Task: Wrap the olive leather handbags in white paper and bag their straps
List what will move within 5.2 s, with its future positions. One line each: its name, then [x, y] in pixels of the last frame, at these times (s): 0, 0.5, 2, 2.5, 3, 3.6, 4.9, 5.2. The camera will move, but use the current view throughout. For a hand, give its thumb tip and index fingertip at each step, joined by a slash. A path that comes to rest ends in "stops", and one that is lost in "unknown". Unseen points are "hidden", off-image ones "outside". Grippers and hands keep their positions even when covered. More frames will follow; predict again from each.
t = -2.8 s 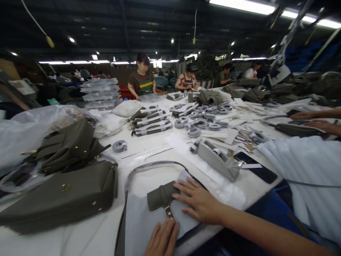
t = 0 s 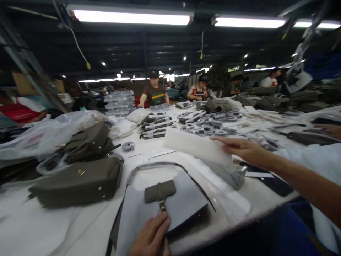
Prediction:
flat white foam pad: [196, 146] [160, 212] [164, 214] stops
long white foam roll: hidden hidden hidden outside outside [174, 233] hidden hidden
right hand: [223, 146]/[212, 140] [182, 212]/[170, 197] outside outside unknown

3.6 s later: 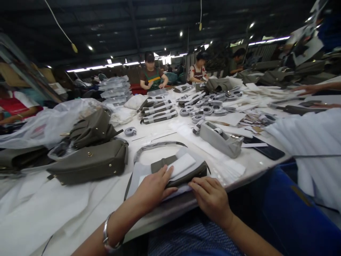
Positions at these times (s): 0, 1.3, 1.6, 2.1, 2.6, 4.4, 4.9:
olive leather handbag with white paper under its flap: [166, 174] [166, 174] [166, 174] [163, 178] [158, 172] [162, 172] [168, 172]
flat white foam pad: [172, 169] [172, 169] [172, 169] [162, 175] [150, 171] [158, 168] [168, 171]
left hand: [173, 189]/[172, 168] [179, 183]/[184, 170] [180, 185]/[184, 172] [182, 189]/[180, 172] [165, 180]/[164, 165] [171, 178]/[176, 165] [182, 182]/[187, 171]
right hand: [196, 187]/[188, 184] [214, 181]/[211, 168] [204, 180]/[202, 176] [203, 173]/[202, 170] [218, 158]/[215, 153] [200, 188]/[194, 190] [172, 144]/[176, 146]

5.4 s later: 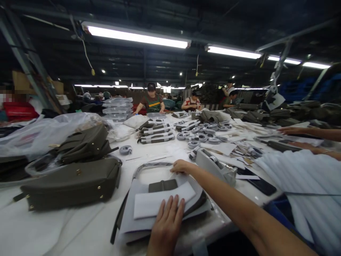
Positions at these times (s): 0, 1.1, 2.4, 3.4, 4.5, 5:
thin white paper strip: [184, 183] [190, 207] [194, 214] stops
left hand: [176, 216]/[184, 202] [176, 214]/[180, 201] [179, 216]/[187, 205] [177, 215]/[187, 200] [181, 212]/[187, 201] [182, 210]/[187, 200]
right hand: [168, 169]/[170, 168] [198, 204]/[191, 206] [177, 186]/[180, 190] [201, 248]/[190, 243] [176, 185]/[173, 181] [177, 184]/[182, 185]

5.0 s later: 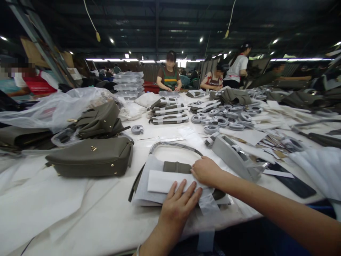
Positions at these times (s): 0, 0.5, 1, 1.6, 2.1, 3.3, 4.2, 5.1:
thin white paper strip: [208, 202] [208, 205] [209, 208] [207, 216] [207, 210] [204, 212] [208, 219] hidden
left hand: [196, 200]/[201, 190] [194, 203]/[201, 192] [189, 199]/[200, 188] [188, 200]/[200, 188] [199, 211]/[203, 190] [196, 203]/[202, 189] [198, 202]/[203, 190] unknown

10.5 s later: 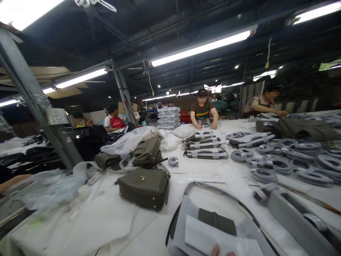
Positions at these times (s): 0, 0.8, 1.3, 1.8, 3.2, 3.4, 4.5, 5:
thin white paper strip: hidden hidden [251, 255] [238, 250] [245, 246] [245, 251] [249, 249] [249, 249]

